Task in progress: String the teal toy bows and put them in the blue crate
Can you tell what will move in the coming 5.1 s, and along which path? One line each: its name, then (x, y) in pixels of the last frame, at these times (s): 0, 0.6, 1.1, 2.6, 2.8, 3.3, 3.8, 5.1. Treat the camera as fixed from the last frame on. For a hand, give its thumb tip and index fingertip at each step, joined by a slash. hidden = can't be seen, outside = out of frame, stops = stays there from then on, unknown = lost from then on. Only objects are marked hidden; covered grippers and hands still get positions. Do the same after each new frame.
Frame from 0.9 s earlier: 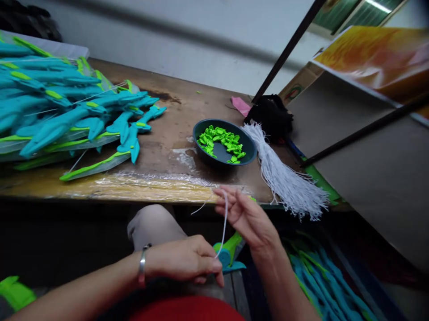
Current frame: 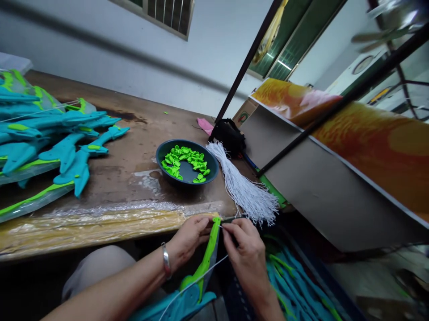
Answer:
teal and green toy bow: (182, 301) (187, 295) (155, 314) hidden hidden hidden hidden hidden
white bow string: (198, 279) (203, 274) (191, 281) outside outside outside hidden hidden
left hand: (216, 218)/(219, 221) (222, 218)/(220, 220) (223, 220)/(221, 217) outside outside unknown
right hand: (227, 228)/(221, 229) (226, 222)/(221, 227) (222, 220)/(218, 222) outside unknown

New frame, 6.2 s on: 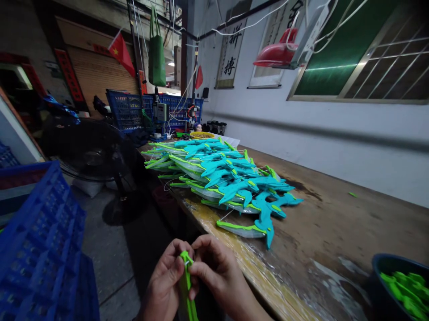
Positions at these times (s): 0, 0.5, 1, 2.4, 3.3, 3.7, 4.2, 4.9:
teal and green toy bow: (190, 299) (189, 249) (189, 287) (195, 293) (197, 303) (195, 315) (191, 311) (190, 313)
white bow string: (188, 265) (198, 268) (207, 271) (207, 270) hidden hidden hidden hidden
left hand: (182, 255)/(186, 257) (192, 251)/(193, 244) (198, 250)/(197, 260) (204, 259)/(201, 274) (210, 265)/(206, 273) (211, 267)/(206, 277) (204, 267)/(200, 282) (201, 267)/(197, 284)
right hand: (189, 264)/(193, 257) (198, 251)/(192, 255) (209, 253)/(205, 259) (212, 275)/(210, 280) (216, 266)/(214, 276) (216, 267)/(212, 279) (211, 278)/(204, 290) (209, 277)/(202, 286)

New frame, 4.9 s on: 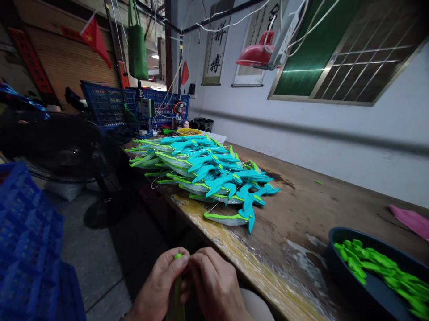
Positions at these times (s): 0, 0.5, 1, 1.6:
white bow string: hidden (195, 255) (195, 260) (195, 268)
right hand: (195, 262)/(189, 271) (201, 255)/(195, 267) (198, 263)/(191, 269) (200, 271)/(197, 271)

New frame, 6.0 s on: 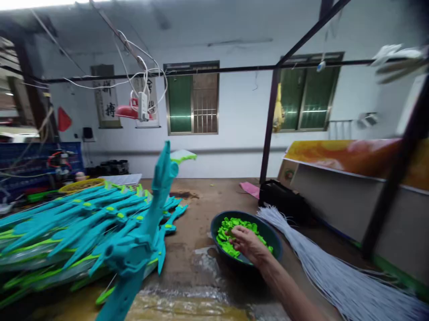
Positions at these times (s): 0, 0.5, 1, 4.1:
teal and green toy bow: hidden hidden (112, 305) (69, 298)
small green plastic cap: hidden (189, 269) outside hidden
right hand: (229, 229)/(235, 233) (184, 281)/(189, 264) outside unknown

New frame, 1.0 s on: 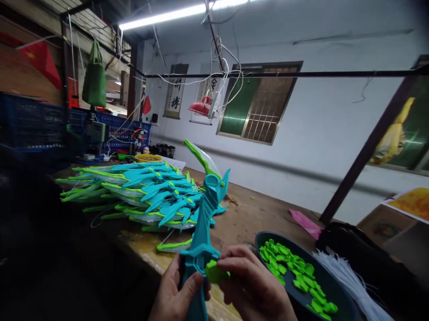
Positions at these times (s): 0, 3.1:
teal and green toy bow: (199, 259) (177, 237)
left hand: (201, 268)/(196, 251) (174, 246)/(181, 238)

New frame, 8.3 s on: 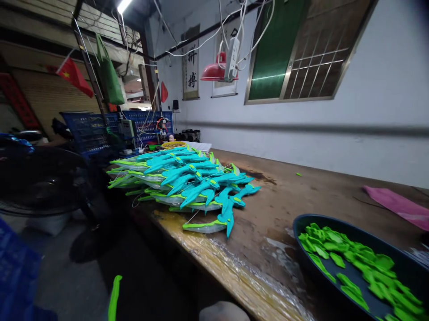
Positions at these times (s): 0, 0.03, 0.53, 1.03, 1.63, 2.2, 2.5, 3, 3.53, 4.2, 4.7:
teal and green toy bow: hidden hidden outside outside outside outside outside outside outside (135, 296) (125, 288)
white bow string: hidden hidden outside hidden outside outside outside outside (153, 283) (120, 256) (86, 275)

